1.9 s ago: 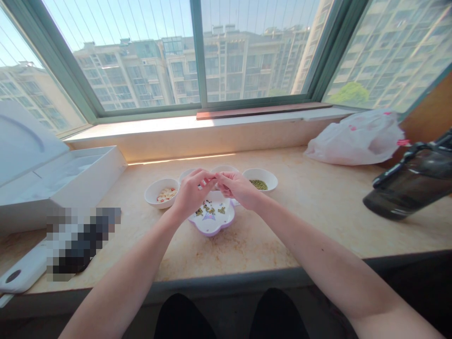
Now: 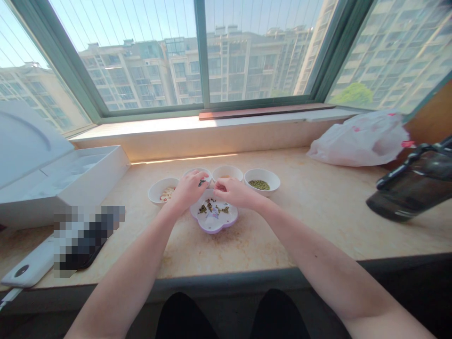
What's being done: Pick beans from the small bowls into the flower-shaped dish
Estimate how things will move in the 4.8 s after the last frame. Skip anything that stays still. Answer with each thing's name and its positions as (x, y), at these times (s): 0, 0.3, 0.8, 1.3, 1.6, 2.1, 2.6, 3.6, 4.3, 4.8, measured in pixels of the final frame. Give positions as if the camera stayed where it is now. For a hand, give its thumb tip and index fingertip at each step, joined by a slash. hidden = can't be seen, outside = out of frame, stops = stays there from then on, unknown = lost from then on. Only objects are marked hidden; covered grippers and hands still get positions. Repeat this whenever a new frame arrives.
small green mung bean: (215, 190) (225, 181) (236, 166) (257, 168) hidden hidden hidden hidden hidden hidden
small green mung bean: hidden hidden hidden hidden hidden (223, 184) (218, 182) (252, 170) hidden hidden
left hand: (207, 182)/(210, 181) (215, 190)/(218, 195) (227, 216)/(230, 209) (227, 210)/(227, 214) (227, 208)/(225, 214) (227, 182)/(222, 191) (223, 178)/(221, 184) unknown
right hand: (215, 194)/(219, 196) (229, 174)/(232, 177) (236, 167)/(240, 172) (257, 174)/(256, 175) (258, 177)/(256, 178) (252, 170)/(254, 173) (218, 183)/(217, 180) (253, 172)/(252, 173) (245, 174)/(247, 176) (239, 173)/(240, 176)

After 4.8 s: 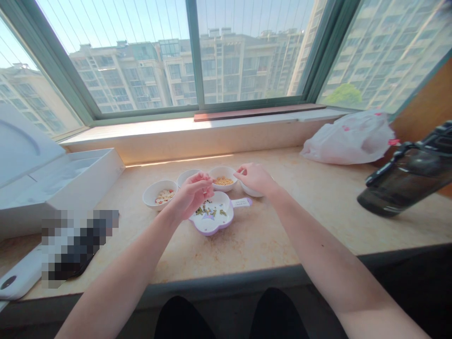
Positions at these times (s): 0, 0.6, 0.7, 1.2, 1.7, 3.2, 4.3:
small green mung bean: (210, 181) (214, 183) (213, 184) (224, 173) (251, 167) hidden hidden
left hand: (215, 183)/(208, 182) (216, 183)/(210, 181) (218, 184)/(212, 182) (214, 200)/(221, 196) (212, 206)/(217, 211) (213, 183)/(211, 177) unknown
right hand: (234, 174)/(235, 176) (212, 188)/(212, 182) (211, 187)/(213, 185) (222, 172)/(225, 178) (248, 169)/(249, 171) (215, 182)/(213, 177) (250, 172)/(250, 173)

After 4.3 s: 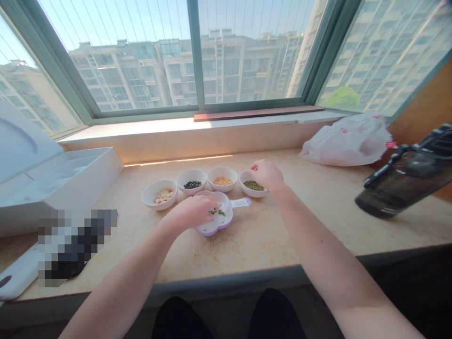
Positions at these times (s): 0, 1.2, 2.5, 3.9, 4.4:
right hand: (250, 172)/(250, 174) (246, 171)/(248, 173) (220, 179)/(220, 181) (244, 179)/(245, 180) (244, 177)/(245, 179)

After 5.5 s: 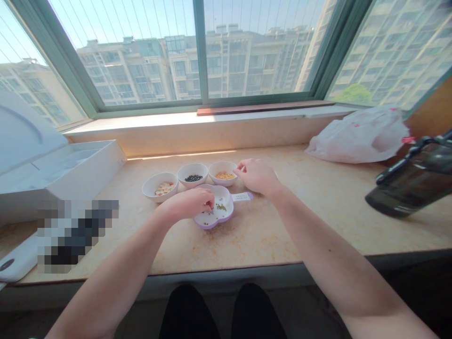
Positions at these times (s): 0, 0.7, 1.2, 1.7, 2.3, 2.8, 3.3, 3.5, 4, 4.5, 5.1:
small green mung bean: hidden hidden hidden hidden hidden hidden (211, 185) (210, 180) (244, 159) hidden hidden
left hand: (208, 209)/(209, 214) (208, 212)/(208, 216) (208, 212)/(209, 214) (207, 207)/(205, 217) (207, 205)/(207, 212) (208, 202)/(208, 206) (210, 188)/(212, 191) (216, 182)/(215, 186) (211, 198)/(217, 200) (208, 201)/(214, 207) (212, 195)/(221, 196)
right hand: (235, 171)/(238, 174) (232, 174)/(234, 177) (230, 177)/(231, 180) (222, 181)/(226, 183) (221, 188)/(222, 191) (216, 206)/(213, 208) (211, 189)/(213, 190) (212, 183)/(211, 183) (244, 159)/(242, 162) (255, 165)/(254, 167) (243, 166)/(244, 169)

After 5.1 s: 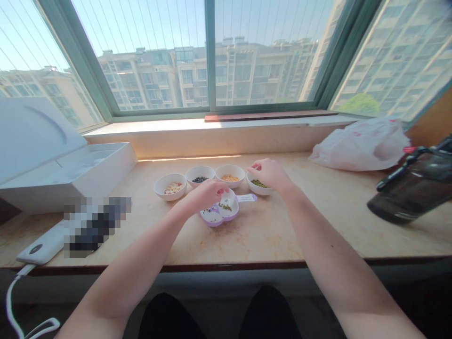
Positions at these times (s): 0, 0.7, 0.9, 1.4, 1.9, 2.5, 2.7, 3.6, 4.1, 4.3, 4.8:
small green mung bean: (227, 192) (222, 181) (223, 181) (246, 165) hidden hidden hidden hidden hidden hidden hidden
small green mung bean: hidden hidden hidden hidden hidden hidden hidden (220, 177) (223, 183) (224, 183) (253, 164)
left hand: (218, 195)/(226, 197) (225, 180)/(221, 170) (226, 180)/(221, 174) unknown
right hand: (248, 169)/(249, 172) (221, 183)/(221, 182) (221, 183)/(222, 184) (247, 166)/(245, 173) (265, 173)/(261, 173) (264, 172)/(258, 172) (261, 172)/(257, 172) (223, 181)/(220, 179) (224, 185)/(222, 187) (224, 185)/(223, 187) (254, 166)/(252, 168)

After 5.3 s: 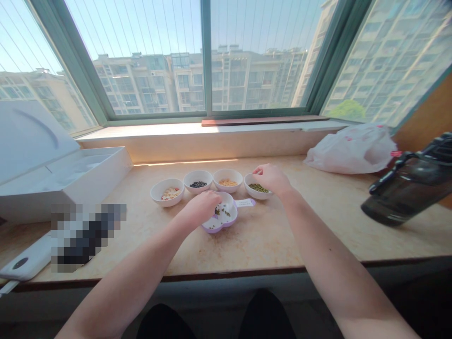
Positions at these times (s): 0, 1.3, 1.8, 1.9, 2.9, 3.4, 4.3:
small green mung bean: hidden (222, 182) (222, 185) (223, 184) (254, 176) hidden hidden
left hand: (211, 207)/(218, 213) (223, 180)/(218, 180) (226, 185)/(223, 183) (227, 186)/(225, 182) (213, 225)/(210, 228) unknown
right hand: (256, 177)/(253, 177) (221, 185)/(221, 181) (220, 187)/(223, 190) (222, 184)/(223, 188) (256, 179)/(254, 180) (251, 177)/(253, 179) (218, 187)/(220, 186)

